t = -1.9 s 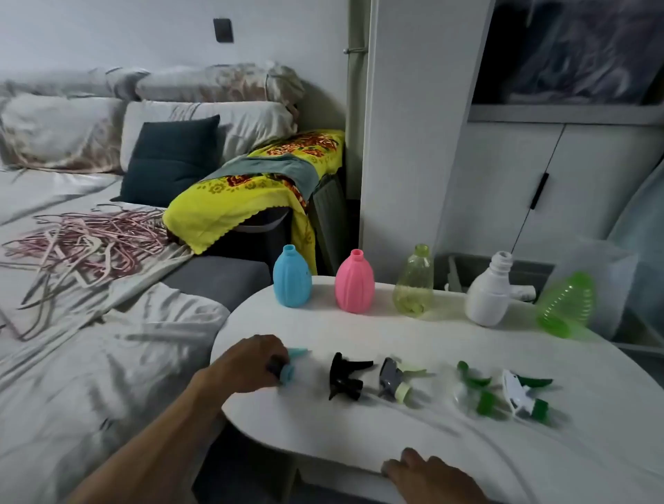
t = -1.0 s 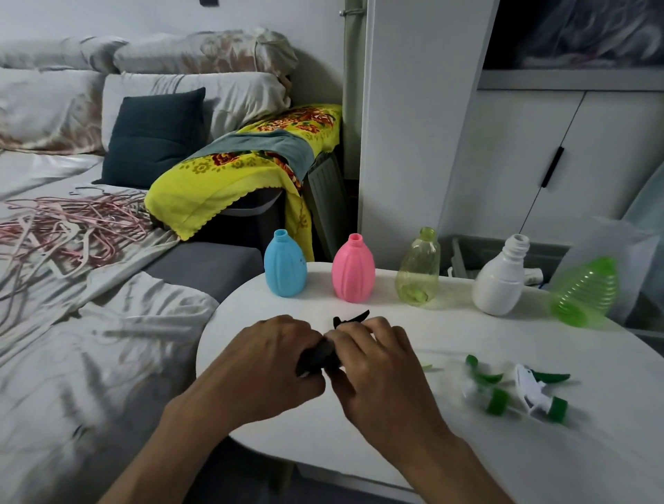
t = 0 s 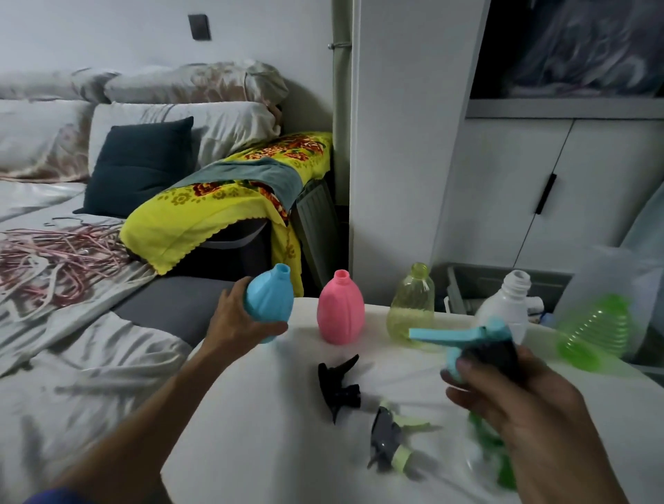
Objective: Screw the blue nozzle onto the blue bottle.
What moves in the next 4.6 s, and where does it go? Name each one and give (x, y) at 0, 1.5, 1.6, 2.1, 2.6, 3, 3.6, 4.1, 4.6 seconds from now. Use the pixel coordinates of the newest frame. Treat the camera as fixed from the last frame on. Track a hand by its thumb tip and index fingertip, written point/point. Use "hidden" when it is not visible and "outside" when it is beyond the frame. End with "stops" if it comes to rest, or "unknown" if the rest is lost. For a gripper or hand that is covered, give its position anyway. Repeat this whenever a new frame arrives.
blue and gray spray nozzle: (486, 347) (481, 370) (477, 370) (453, 375) (458, 444) (492, 369) (521, 352) (563, 359) (533, 368)
blue bottle: (269, 298) (359, 375) (358, 376) (352, 380) (348, 389) (364, 403) (433, 503) (456, 485) (438, 501)
left hand: (286, 332)/(258, 282) (340, 425)/(349, 316) (340, 427)/(349, 318) (335, 431)/(346, 325) (326, 430)/(354, 334) (371, 467)/(370, 359) outside/(452, 447) outside/(448, 408) outside/(447, 428)
right hand: (461, 370)/(469, 342) (430, 397)/(447, 358) (437, 386)/(455, 352) (407, 413)/(426, 337) (413, 431)/(423, 423) (507, 343)/(445, 367) (479, 388)/(467, 393) (497, 345)/(523, 404) (478, 358)/(494, 418)

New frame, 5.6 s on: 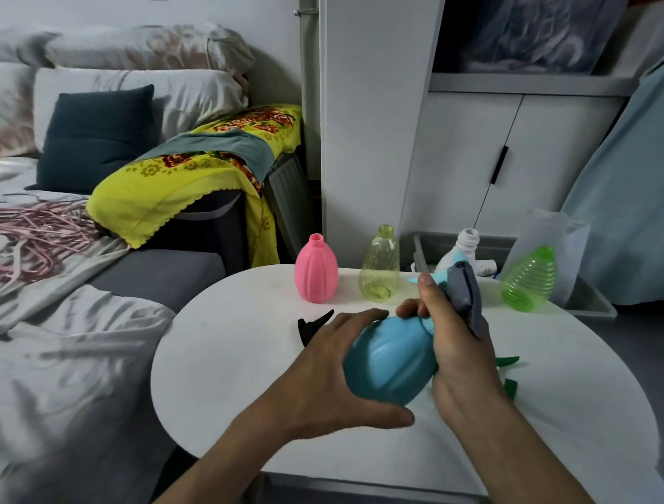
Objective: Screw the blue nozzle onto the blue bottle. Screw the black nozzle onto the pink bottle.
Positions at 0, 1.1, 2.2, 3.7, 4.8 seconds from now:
blue and gray spray nozzle: (460, 291) (229, 230) stops
blue bottle: (391, 360) (236, 282) stops
black spray nozzle: (311, 328) (311, 328) (400, 275) (466, 248) (399, 288)
pink bottle: (316, 270) (316, 270) (314, 267) (291, 299) (314, 314)
left hand: (416, 423)/(390, 319) (257, 303)/(222, 266) (323, 287)/(288, 248) (294, 345)/(285, 266) (310, 356)/(316, 275)
right hand: (414, 278)/(410, 310) (325, 341)/(322, 327) (400, 302)/(410, 270) (453, 270)/(456, 249) (382, 316)/(398, 271)

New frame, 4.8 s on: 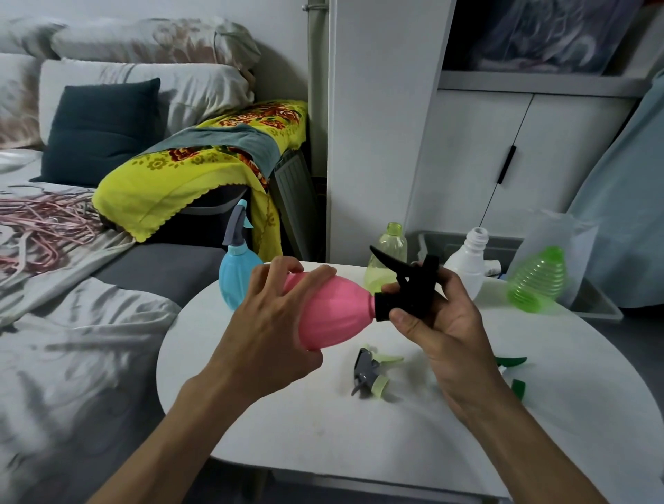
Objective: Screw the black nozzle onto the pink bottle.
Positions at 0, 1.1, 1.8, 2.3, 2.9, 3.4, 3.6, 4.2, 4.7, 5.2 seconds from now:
black spray nozzle: (412, 286) (402, 338) (434, 265) (448, 248) (484, 279) (478, 282) (474, 280) (479, 288) (361, 244) (317, 232)
pink bottle: (328, 310) (325, 319) (360, 319) (399, 357) (420, 380) (419, 396) (418, 394) (420, 359) (345, 318) (309, 284)
left hand: (319, 352)/(327, 271) (308, 352)/(335, 281) (368, 369)/(365, 287) (397, 368)/(403, 315) (429, 400)/(425, 342) (430, 414)/(430, 356) (428, 412)/(425, 355) (438, 418)/(409, 317) (348, 369)/(327, 292) (319, 362)/(317, 311)
right hand: (393, 313)/(411, 269) (372, 342)/(371, 342) (477, 261)/(405, 269) (445, 277)/(415, 272) (448, 277)/(464, 319) (437, 291)/(458, 331) (428, 292)/(452, 329) (417, 283)/(419, 304) (343, 280)/(353, 260) (307, 259)/(320, 250)

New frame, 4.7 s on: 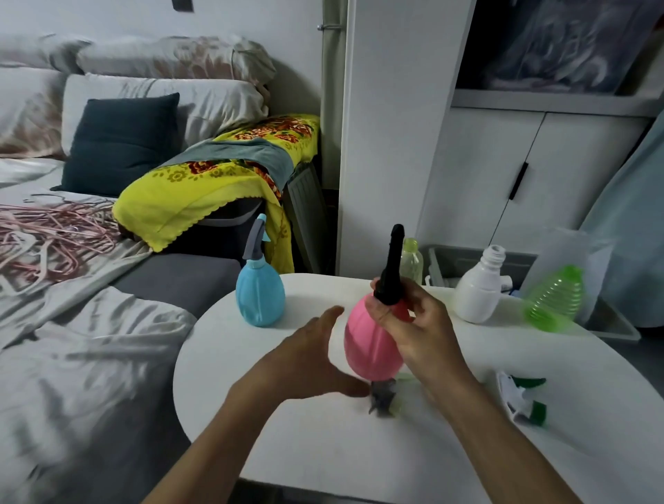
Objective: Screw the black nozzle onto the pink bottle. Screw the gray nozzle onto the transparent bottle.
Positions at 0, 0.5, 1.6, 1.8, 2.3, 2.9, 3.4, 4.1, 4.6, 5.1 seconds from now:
black spray nozzle: (392, 265) (339, 248) (349, 249) stops
pink bottle: (375, 338) (327, 298) (346, 295) stops
gray and pale green spray nozzle: (382, 397) (382, 397) (382, 397) (382, 397) (382, 397) (391, 395) (660, 245) (635, 251) (480, 283) (444, 338)
transparent yellowish bottle: (410, 266) (410, 266) (401, 286) (424, 275) (387, 306) (369, 298) (371, 314) (392, 320) (392, 331) (373, 343)
left hand: (369, 387)/(346, 307) (338, 378)/(335, 327) (378, 376)/(378, 334) (392, 353)/(386, 289) (405, 349)/(374, 277) (410, 324)/(356, 263) (378, 356)/(356, 287) (399, 360)/(377, 290) (392, 370)/(380, 298) (362, 381)/(368, 312)
right hand: (368, 298)/(374, 277) (324, 274)/(337, 264) (386, 278)/(409, 256) (410, 265)/(442, 241) (414, 351)/(415, 335) (401, 390)/(406, 389) (634, 264)/(625, 253) (596, 281)/(587, 263) (461, 313)/(496, 257) (442, 354)/(436, 326)

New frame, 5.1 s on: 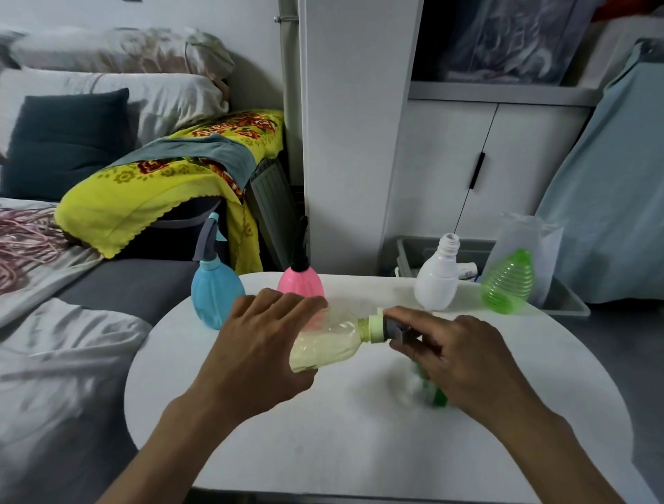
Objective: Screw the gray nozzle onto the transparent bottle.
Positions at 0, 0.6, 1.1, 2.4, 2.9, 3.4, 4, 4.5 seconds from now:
gray and pale green spray nozzle: (395, 328) (405, 348) (393, 361) (408, 354) (404, 354) (398, 294) (421, 267) (441, 299)
transparent yellowish bottle: (323, 339) (322, 361) (311, 374) (324, 353) (326, 350) (325, 375) (368, 401) (391, 429)
left hand: (315, 378)/(319, 307) (320, 401)/(332, 324) (310, 412)/(330, 336) (311, 379)/(327, 314) (312, 378)/(326, 312) (361, 392)/(362, 334) (408, 397)/(396, 346) (434, 449)/(419, 404)
right hand: (392, 344)/(385, 317) (378, 368)/(381, 337) (365, 379)/(369, 357) (379, 341)/(382, 324) (370, 362)/(377, 318) (434, 292)/(389, 299) (410, 306)/(393, 298) (397, 318)/(425, 360)

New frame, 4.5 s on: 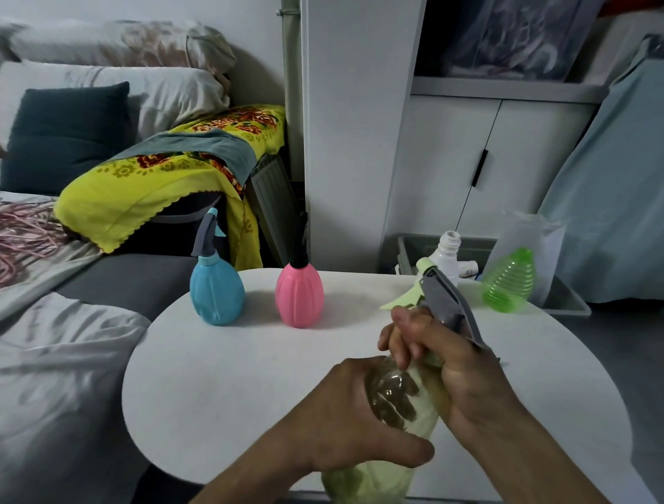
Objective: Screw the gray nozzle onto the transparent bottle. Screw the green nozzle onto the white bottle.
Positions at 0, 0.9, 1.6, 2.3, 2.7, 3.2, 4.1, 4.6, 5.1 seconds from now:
gray and pale green spray nozzle: (439, 296) (446, 308) (392, 264) (378, 237) (387, 230) stops
transparent yellowish bottle: (386, 428) (396, 383) (373, 346) (367, 297) (376, 290) (385, 296) stops
white bottle: (443, 262) (443, 262) (443, 262) (443, 262) (443, 262) (443, 262) (459, 278) (356, 337) (365, 328)
left hand: (431, 448)/(417, 402) (422, 413)/(398, 355) (404, 370)/(374, 307) (355, 324)/(333, 281) (351, 333)/(333, 287) (368, 333)/(353, 288) (412, 362)/(382, 286) (384, 364)/(352, 300) (388, 364)/(356, 300)
right hand: (395, 316)/(423, 359) (389, 303)/(397, 345) (348, 337)/(365, 300) (353, 291)/(383, 267) (355, 299)/(398, 262) (446, 285)/(481, 270) (439, 272)/(463, 243) (433, 373)/(427, 348) (424, 381)/(429, 366)

